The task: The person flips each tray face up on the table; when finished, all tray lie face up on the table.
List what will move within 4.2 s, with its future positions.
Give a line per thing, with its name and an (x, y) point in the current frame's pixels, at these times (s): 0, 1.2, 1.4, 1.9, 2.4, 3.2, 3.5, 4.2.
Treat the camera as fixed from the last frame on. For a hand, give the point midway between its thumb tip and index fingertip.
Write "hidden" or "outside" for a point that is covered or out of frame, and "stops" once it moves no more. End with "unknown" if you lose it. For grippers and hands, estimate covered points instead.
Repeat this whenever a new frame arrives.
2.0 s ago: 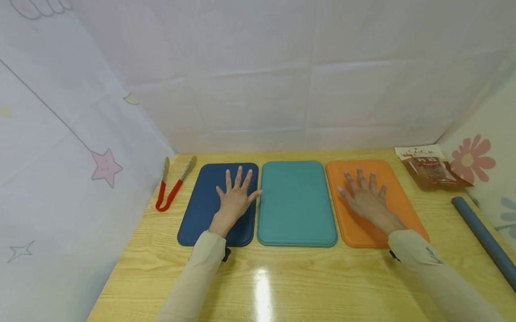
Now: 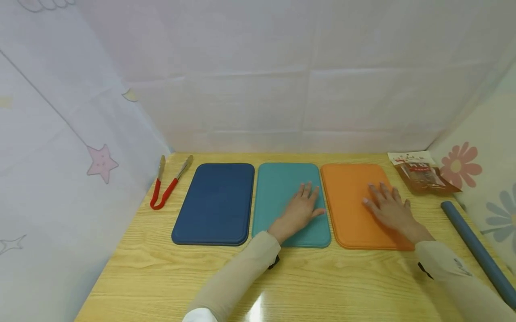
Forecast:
orange tray: (364, 204) (364, 204) (364, 204) (366, 202) (367, 203) (371, 203) (372, 202) (377, 200)
left hand: (316, 199) (342, 210) (343, 209) (343, 210) (343, 209) (341, 209) (341, 208) (349, 219)
right hand: (360, 192) (373, 194) (375, 194) (374, 195) (387, 191) (396, 189) unknown

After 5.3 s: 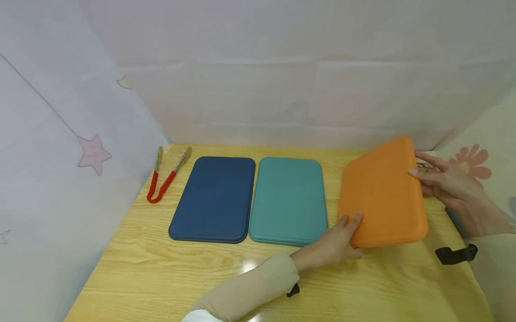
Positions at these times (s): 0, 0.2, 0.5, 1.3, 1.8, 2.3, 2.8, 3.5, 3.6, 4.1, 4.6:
orange tray: (381, 195) (379, 194) (377, 190) (374, 183) (373, 181) (371, 177) (366, 173) (355, 187) (355, 188) (360, 200) (366, 206)
left hand: (356, 232) (354, 231) (355, 229) (378, 215) (380, 211) (377, 206) (363, 202) (340, 186) (338, 185) (336, 184) (327, 190)
right hand: (406, 159) (405, 157) (400, 152) (389, 146) (385, 145) (385, 144) (374, 179) (368, 194) (368, 196) (373, 205) (385, 202)

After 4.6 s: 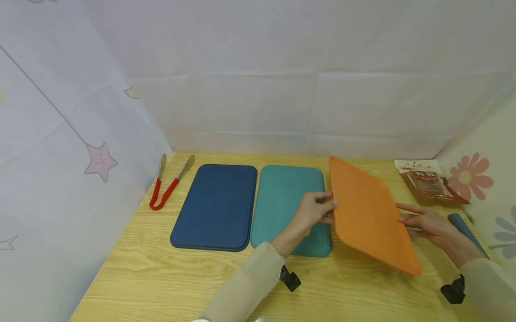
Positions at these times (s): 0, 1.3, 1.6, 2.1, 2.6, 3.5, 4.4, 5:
orange tray: (368, 214) (386, 216) (382, 216) (378, 215) stops
left hand: (329, 197) (339, 217) (334, 222) (333, 222) (318, 198) (258, 204) stops
right hand: (387, 210) (414, 197) (406, 202) (401, 204) unknown

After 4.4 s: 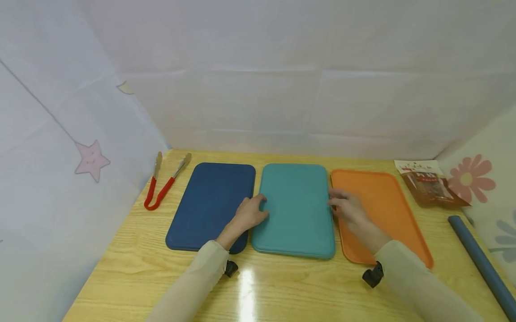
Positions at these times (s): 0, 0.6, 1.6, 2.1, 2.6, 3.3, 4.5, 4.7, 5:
teal tray: (294, 208) (295, 204) (299, 203) (298, 201) (298, 196) (294, 190) (283, 205) (284, 208) (286, 215)
left hand: (261, 206) (261, 205) (270, 243) (271, 247) (278, 231) (280, 218) (234, 198) (235, 193) (241, 193)
right hand: (323, 195) (325, 183) (320, 167) (314, 162) (306, 157) (307, 159) (308, 207) (311, 205) (313, 203)

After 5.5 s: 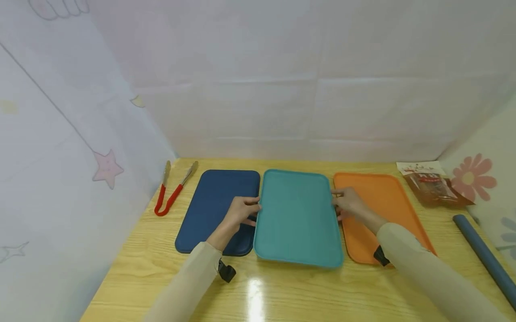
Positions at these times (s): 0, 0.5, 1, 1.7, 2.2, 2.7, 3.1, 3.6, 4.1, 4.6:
left hand: (253, 202) (258, 205) (257, 206) (211, 196) (191, 201) (190, 202) (187, 202) (190, 202) (196, 212) (195, 239)
right hand: (324, 196) (325, 191) (325, 196) (275, 192) (243, 198) (244, 198) (241, 198) (244, 191) (245, 184) (242, 176)

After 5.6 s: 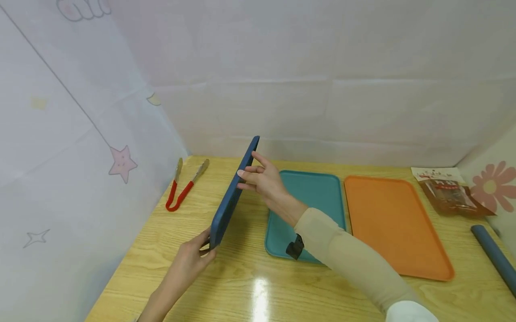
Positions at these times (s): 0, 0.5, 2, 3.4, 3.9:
dark blue tray: (232, 196) (229, 203) (218, 202) (222, 207) (223, 210)
left hand: (210, 237) (204, 226) (158, 212) (185, 193) (188, 197)
right hand: (239, 162) (231, 161) (251, 207) (254, 198) (254, 200)

